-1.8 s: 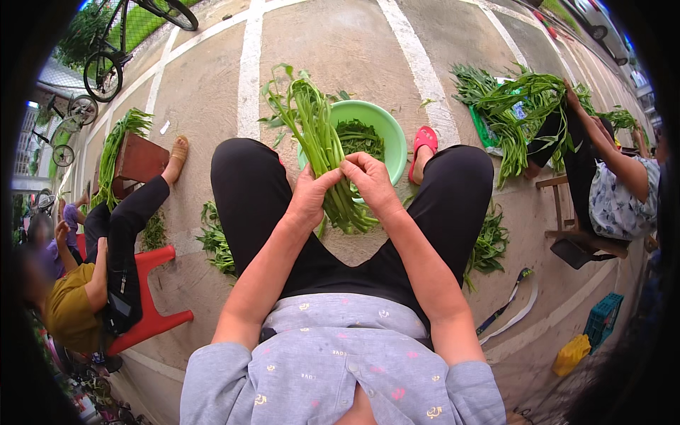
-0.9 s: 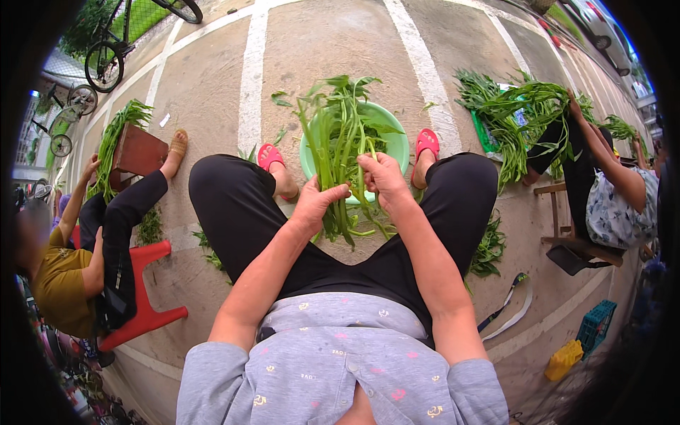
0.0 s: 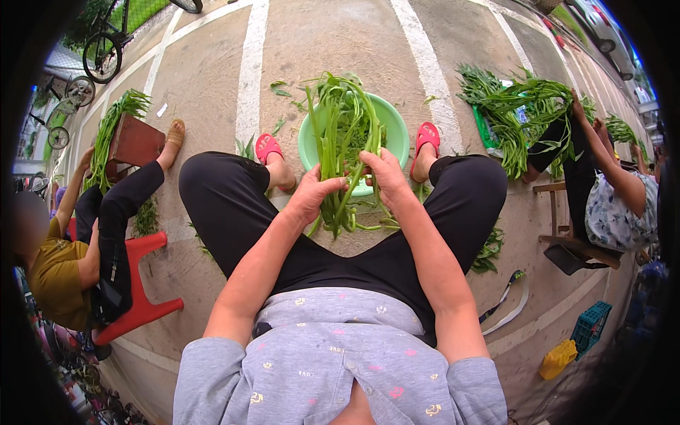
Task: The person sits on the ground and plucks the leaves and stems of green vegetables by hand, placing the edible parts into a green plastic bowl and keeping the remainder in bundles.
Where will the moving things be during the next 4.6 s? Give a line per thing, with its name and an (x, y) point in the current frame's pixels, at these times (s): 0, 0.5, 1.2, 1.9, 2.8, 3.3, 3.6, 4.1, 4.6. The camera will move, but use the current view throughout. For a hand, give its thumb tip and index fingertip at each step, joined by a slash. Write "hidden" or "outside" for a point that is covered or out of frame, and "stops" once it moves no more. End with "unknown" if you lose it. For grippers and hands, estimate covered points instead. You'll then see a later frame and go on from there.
bunch of water spinach: (340, 151) (304, 154) (312, 157) (343, 151) (340, 161) (336, 158) (335, 157) (349, 157) (334, 151)
left hand: (344, 180)/(342, 163) (321, 162)/(313, 154) (324, 166)/(319, 156) (349, 186)/(348, 165) (333, 170)/(331, 159) (334, 170)/(337, 160) (327, 164)/(328, 155) (348, 183)/(346, 166) (331, 164)/(332, 156)
right hand: (364, 151)/(366, 154) (393, 139)/(395, 135) (384, 142)/(384, 144) (349, 162)/(352, 164) (365, 150)/(371, 150) (337, 181)/(337, 162) (346, 173)/(347, 166) (359, 151)/(361, 149) (339, 175)/(338, 160)

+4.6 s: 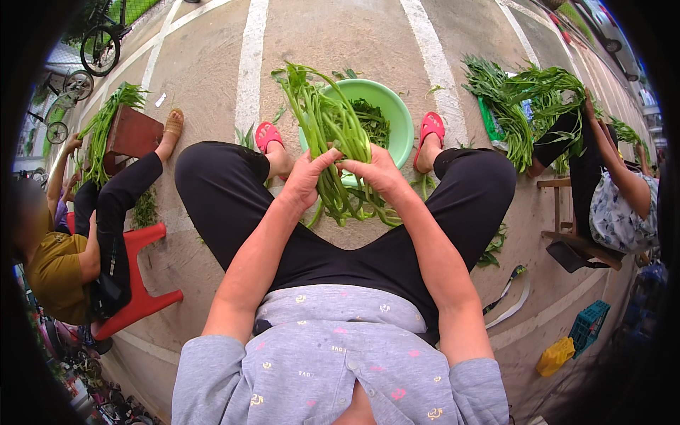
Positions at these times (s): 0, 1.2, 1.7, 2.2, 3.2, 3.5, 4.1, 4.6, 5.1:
bunch of water spinach: (338, 140) (355, 159) (342, 142) (416, 132) (361, 138) (399, 129) (363, 143) (391, 136) (366, 142)
left hand: (334, 153)/(335, 145) (291, 147)/(280, 136) (341, 159)/(338, 143) (307, 142)/(305, 139) (330, 150)/(330, 139) (310, 146)/(307, 139) (337, 149)/(336, 143) (318, 142)/(316, 136) (337, 150)/(341, 138)
right hand: (343, 164)/(342, 149) (446, 121)/(449, 121) (347, 166)/(348, 148) (407, 132)/(417, 122) (363, 156)/(363, 144) (394, 140)/(398, 132) (358, 156)/(358, 147) (381, 142)/(386, 136) (359, 155)/(362, 146)

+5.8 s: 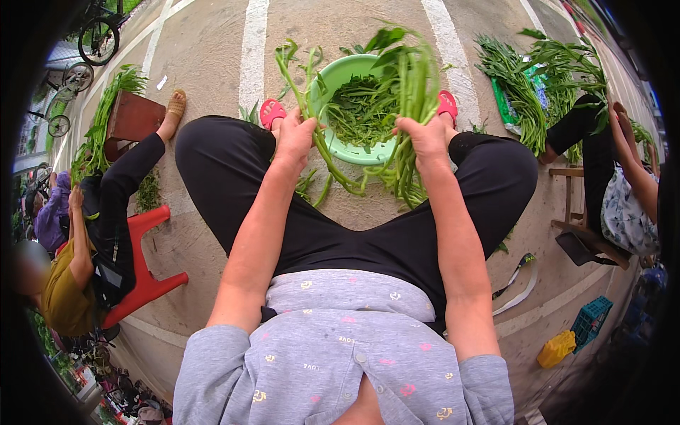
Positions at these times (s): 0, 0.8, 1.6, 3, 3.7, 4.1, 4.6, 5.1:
bunch of water spinach: (409, 115) (368, 121) (368, 116) (325, 113) (310, 110) (298, 106) (292, 101) (302, 108)
left hand: (318, 119)/(321, 110) (352, 133)/(353, 120) (353, 126)/(350, 121) (335, 116)/(337, 111) (326, 124)/(325, 111) (310, 123)/(310, 104) (304, 120)/(305, 102) (315, 119)/(316, 105)
right hand: (401, 118)/(407, 109) (363, 144)/(357, 124) (359, 146)/(357, 121) (370, 134)/(371, 126) (376, 131)/(377, 123) (377, 129)/(376, 124) (398, 104)/(401, 101) (335, 157)/(333, 126)

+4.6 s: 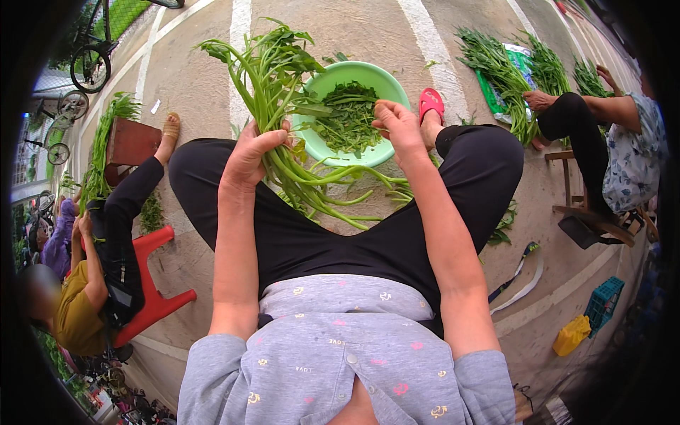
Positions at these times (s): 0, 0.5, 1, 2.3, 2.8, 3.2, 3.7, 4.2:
bunch of water spinach: (272, 117) (282, 122) (282, 123) (297, 122) (289, 121) (291, 120) (296, 121) (300, 122)
left hand: (284, 134)/(284, 116) (294, 132)/(295, 118) (295, 131)/(296, 119) (313, 140)/(312, 124) (305, 137)/(302, 122) (307, 134)/(305, 116) (311, 134)/(309, 118) (315, 135)/(314, 122)
right hand: (376, 107)/(380, 103) (320, 166)/(316, 136) (332, 150)/(327, 135) (349, 123)/(346, 137) (374, 104)/(371, 104) (332, 135)/(329, 127) (329, 139)/(327, 135) (332, 134)/(333, 132)

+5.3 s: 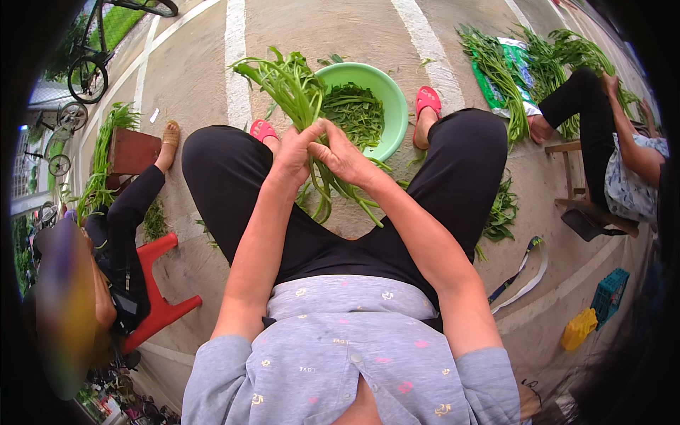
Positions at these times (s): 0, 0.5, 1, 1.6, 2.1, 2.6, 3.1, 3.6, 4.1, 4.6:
bunch of water spinach: (308, 125) (320, 121) (472, 71) (506, 191) (467, 207) (464, 203) (477, 184) hidden hidden hidden
left hand: (316, 120)/(317, 115) (304, 101)/(314, 102) (262, 100)/(264, 95) (267, 109)/(265, 102) (273, 113)/(268, 104) (276, 115)/(271, 106) (279, 121)/(273, 110) (214, 119)/(208, 110) (271, 237)/(274, 233) (279, 260)/(277, 256)
right hand: (306, 147)/(317, 118) (306, 130)/(307, 112) (591, 42)/(580, 32) (542, 167)/(533, 167) (484, 200)/(477, 199) (470, 198)/(466, 199) (472, 199)/(467, 202) (514, 163)/(516, 160) (432, 101)/(436, 88) (444, 89)/(446, 78)

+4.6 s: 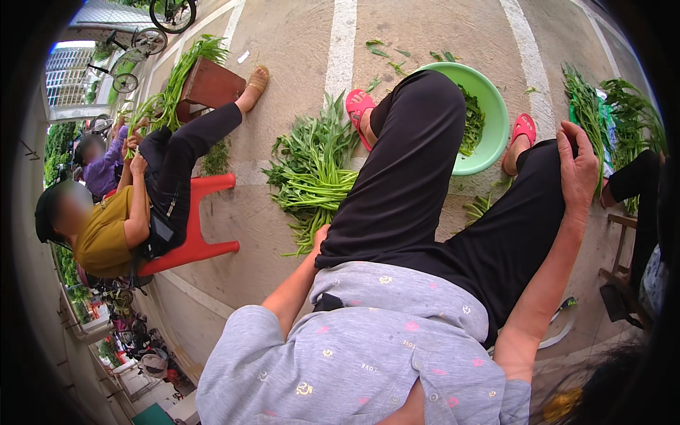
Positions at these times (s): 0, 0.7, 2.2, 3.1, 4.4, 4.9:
bunch of water spinach: (317, 191) (317, 191) (323, 186) (309, 215) (489, 122) (470, 115)
left hand: (337, 232)/(336, 227) (324, 201)/(326, 204) (330, 186)/(324, 202) (291, 217)/(295, 215) (448, 112)/(444, 98) (438, 128)/(441, 115)
right hand: (563, 133)/(566, 123) (589, 157)/(590, 149) unknown

